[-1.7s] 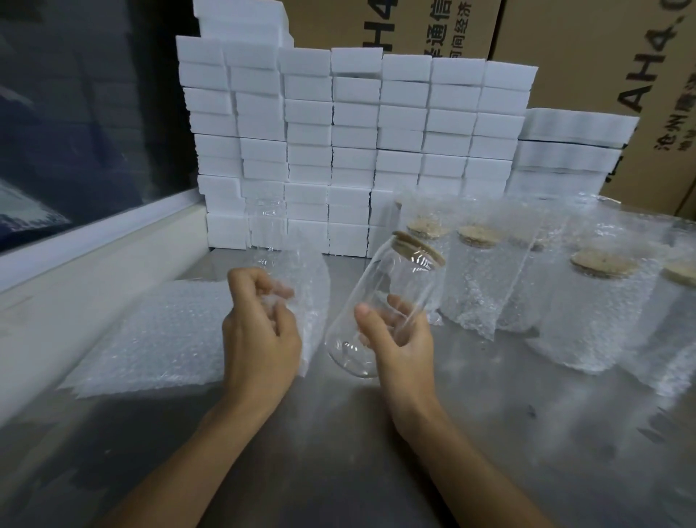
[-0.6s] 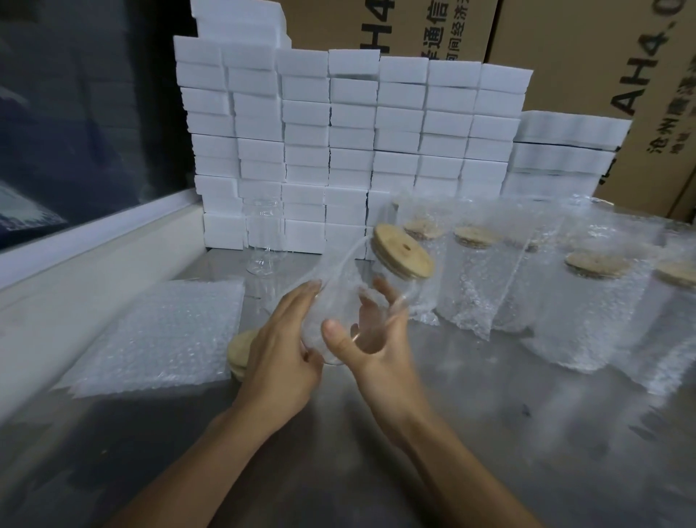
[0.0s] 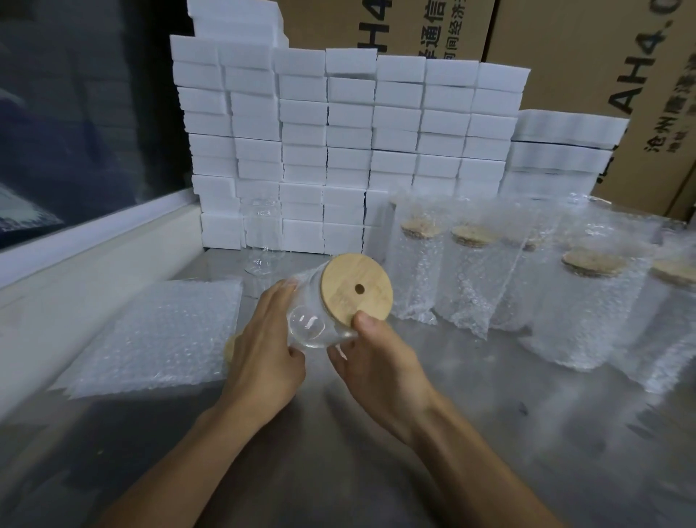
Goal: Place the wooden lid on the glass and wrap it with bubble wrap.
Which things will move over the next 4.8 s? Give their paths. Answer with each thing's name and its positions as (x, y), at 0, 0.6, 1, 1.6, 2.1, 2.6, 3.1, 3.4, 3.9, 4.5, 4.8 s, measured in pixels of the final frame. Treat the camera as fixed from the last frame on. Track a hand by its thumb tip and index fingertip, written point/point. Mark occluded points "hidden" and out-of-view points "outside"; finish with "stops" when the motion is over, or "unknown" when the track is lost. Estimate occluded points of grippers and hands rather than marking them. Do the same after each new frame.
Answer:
clear glass with wooden lid: (335, 303) (330, 316) (329, 316) (350, 329) (329, 338) (340, 327) (348, 309) (473, 300) (522, 303) (522, 300) (534, 301)
bubble wrap bag: (304, 294) (313, 296) (323, 299) (368, 323) (345, 333) (347, 321) (351, 292) (476, 287) (523, 291) (521, 288) (528, 289)
round wooden lid: (233, 348) (233, 348) (233, 348) (233, 348) (233, 348) (233, 348) (233, 348) (233, 348) (233, 348) (233, 348) (248, 347)
left hand: (293, 343)/(297, 278) (314, 356)/(350, 283) (321, 354)/(368, 292) (374, 372)/(334, 288) (349, 312)/(336, 288) (374, 332)/(341, 298) (381, 343)/(333, 287) (364, 344)/(353, 306) (338, 328)/(337, 318) (321, 329)/(323, 332) (319, 325)/(320, 331)
right hand: (336, 320)/(317, 293) (329, 344)/(354, 319) (351, 320)/(378, 359) (418, 294)/(395, 303) (377, 291)/(371, 329) (382, 300)/(387, 311) (319, 358)/(355, 308) (430, 326)/(486, 314) (497, 325)/(558, 321) (508, 295)/(554, 315) (522, 298)/(561, 323)

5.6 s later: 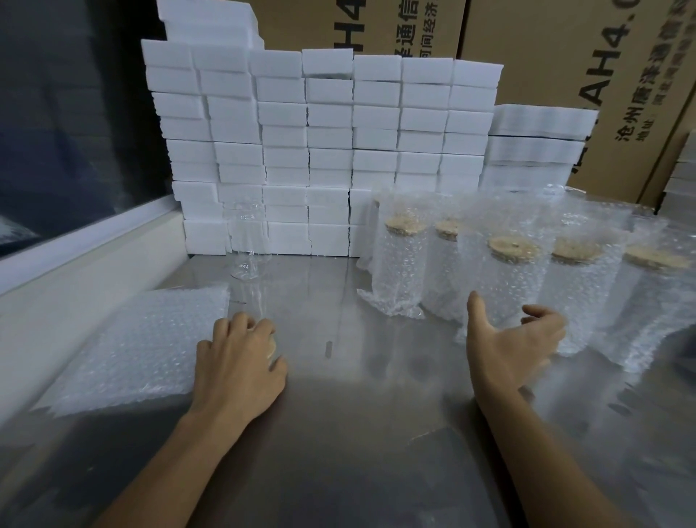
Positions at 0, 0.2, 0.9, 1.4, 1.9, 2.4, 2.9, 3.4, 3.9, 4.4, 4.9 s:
clear drinking glass: (248, 240) (248, 240) (248, 240) (241, 236) (263, 257) (301, 281) (303, 284) (303, 284) (303, 284) (308, 307) (320, 322)
round wooden lid: (261, 348) (258, 347) (270, 332) (269, 330) (267, 328) (272, 345) (322, 347) (347, 323) (348, 321) (375, 320) (379, 315)
left hand: (284, 349)/(273, 323) (278, 349)/(266, 326) (299, 341)/(284, 326) (293, 379)/(283, 355) (307, 342)/(285, 317) (304, 351)/(281, 311) (341, 369)/(330, 309) (323, 338)/(278, 280) (325, 334)/(277, 278) (339, 343)/(287, 287) (324, 354)/(318, 286)
right hand: (482, 295)/(519, 310) (416, 310)/(424, 320) (255, 284)/(283, 265) (222, 260)/(258, 239) (241, 277)/(281, 254) (295, 323)/(324, 293) (312, 346)/(319, 355) (337, 319)/(328, 311) (333, 315)/(326, 309) (373, 302)/(346, 313) (383, 295)/(360, 292)

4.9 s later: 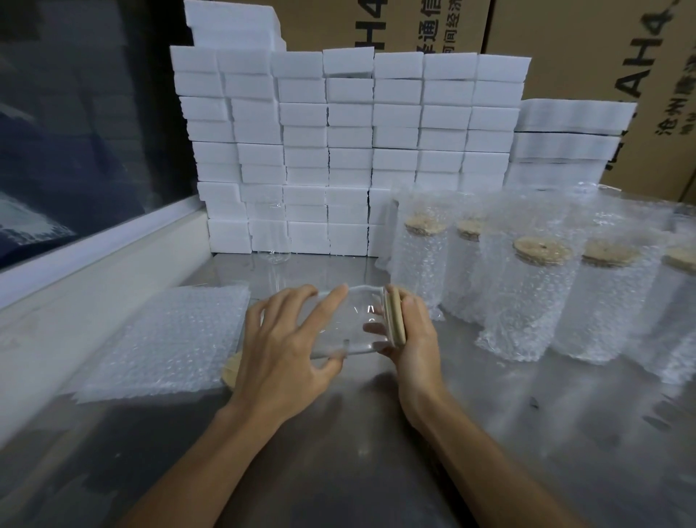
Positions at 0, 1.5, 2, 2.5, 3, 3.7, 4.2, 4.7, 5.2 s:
clear drinking glass: (337, 321) (344, 348) (357, 339) (362, 326) (400, 308) (405, 301) stops
round wooden lid: (396, 316) (394, 301) (389, 287) (369, 268) (406, 256) stops
bubble wrap bag: (173, 340) (173, 340) (173, 340) (173, 340) (175, 334) (310, 278) (344, 290) (343, 302) (315, 300)
left hand: (340, 354)/(335, 286) (373, 383)/(358, 293) (385, 372)/(361, 283) (328, 345)/(334, 301) (218, 336)/(205, 348) (313, 314)/(324, 318) (334, 347)/(362, 303) (309, 332)/(309, 358) (329, 329)/(331, 324)
right hand: (401, 296)/(378, 292) (369, 297)/(367, 296) (338, 316)/(362, 285) (325, 349)/(366, 297) (366, 320)/(417, 297) (336, 324)/(346, 301) (320, 342)/(325, 324) (386, 296)/(376, 304) (350, 331)/(351, 342)

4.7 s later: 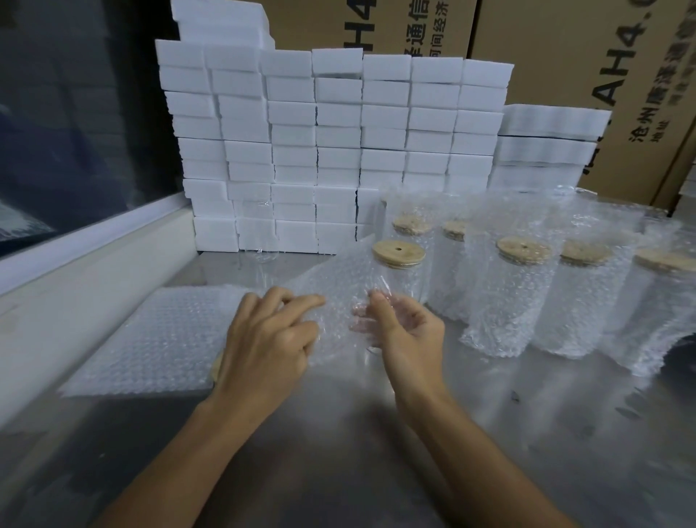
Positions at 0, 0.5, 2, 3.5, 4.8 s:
clear drinking glass: (393, 296) (393, 296) (393, 296) (341, 304) (325, 318)
round wooden lid: (398, 253) (398, 253) (398, 253) (379, 286) hidden
bubble wrap bag: (332, 299) (304, 297) (333, 332) (304, 287) (313, 301)
left hand: (298, 329)/(298, 355) (317, 327)/(320, 321) (320, 321)/(313, 325) (313, 344)/(302, 274) (328, 363)/(369, 296)
right hand: (374, 294)/(364, 302) (339, 328)/(340, 339) (367, 316)/(421, 279) (307, 347)/(326, 298) (338, 338)/(375, 346)

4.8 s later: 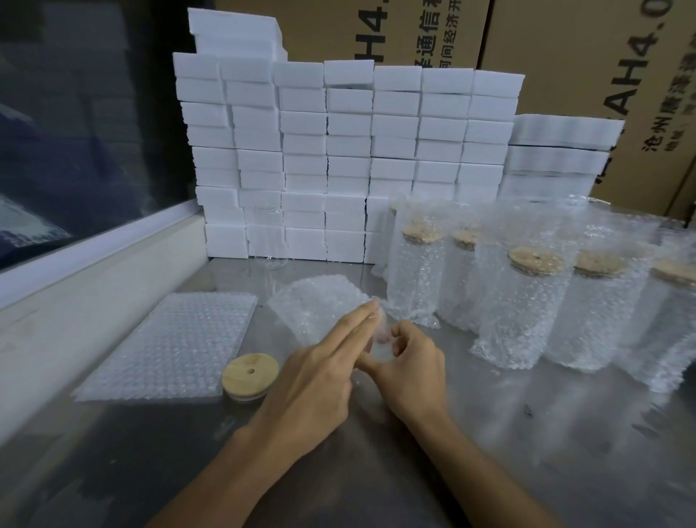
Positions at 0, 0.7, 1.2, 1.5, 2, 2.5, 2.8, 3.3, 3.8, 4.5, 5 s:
clear drinking glass: (335, 327) (365, 338) (357, 357) (356, 345) (321, 321) (353, 324) (410, 307) (453, 299) stops
round wooden lid: hidden (377, 333) (357, 288) (358, 277) (309, 251) (360, 272) (415, 261) (455, 249) stops
bubble wrap bag: (324, 310) (381, 328) (368, 354) (369, 342) (328, 310) (356, 305) (414, 287) (457, 285) (455, 291) stops
left hand: (338, 373)/(379, 306) (382, 384)/(345, 304) (369, 336)/(376, 319) (377, 343)/(367, 319) (342, 312)/(329, 289) (377, 347)/(346, 293) (346, 336)/(334, 311) (312, 336)/(309, 330) (297, 350)/(291, 347) (305, 356)/(290, 359) (295, 381)/(284, 376)
right hand: (348, 347)/(385, 356) (425, 283)/(395, 293) (403, 291)/(383, 322) (411, 295)/(389, 315) (367, 319)/(371, 330) (316, 373)/(348, 315) (371, 341)/(416, 318) (432, 322)/(480, 308) (372, 343)/(383, 352) (287, 287)/(301, 279) (252, 249)/(287, 234)

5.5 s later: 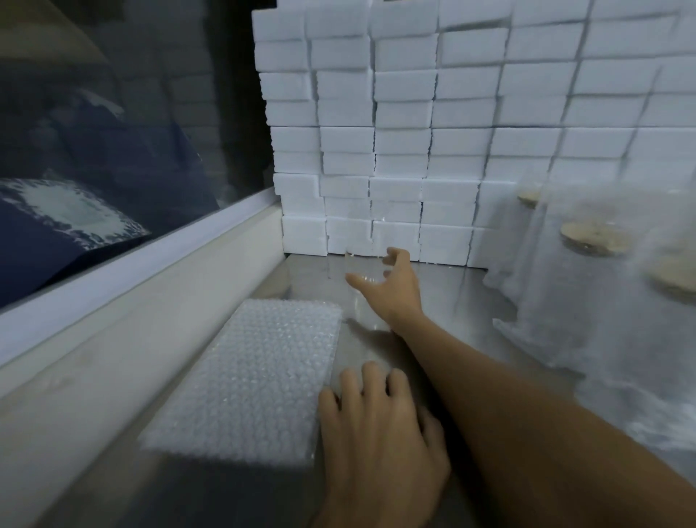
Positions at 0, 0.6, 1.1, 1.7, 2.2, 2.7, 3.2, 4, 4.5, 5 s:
clear drinking glass: (372, 261) (428, 326) (440, 334) (417, 342) (448, 373) (457, 408) (467, 443) (483, 482) (485, 425) (490, 378)
left hand: (445, 429)/(426, 421) (404, 418)/(376, 376) (466, 485)/(470, 398) (459, 393)/(385, 312) (426, 423)/(435, 325) (452, 466)/(459, 343) (515, 527)/(485, 353) outside/(503, 382) (524, 469)/(469, 355) (365, 392)/(350, 335)
right hand: (349, 273)/(387, 249) (404, 378)/(445, 329) (431, 428)/(432, 443) (511, 367)/(470, 351) (543, 360)/(526, 385) (578, 386)/(527, 330) (583, 391)/(520, 344) (559, 399)/(513, 341) (444, 429)/(488, 335) (456, 415)/(514, 341)

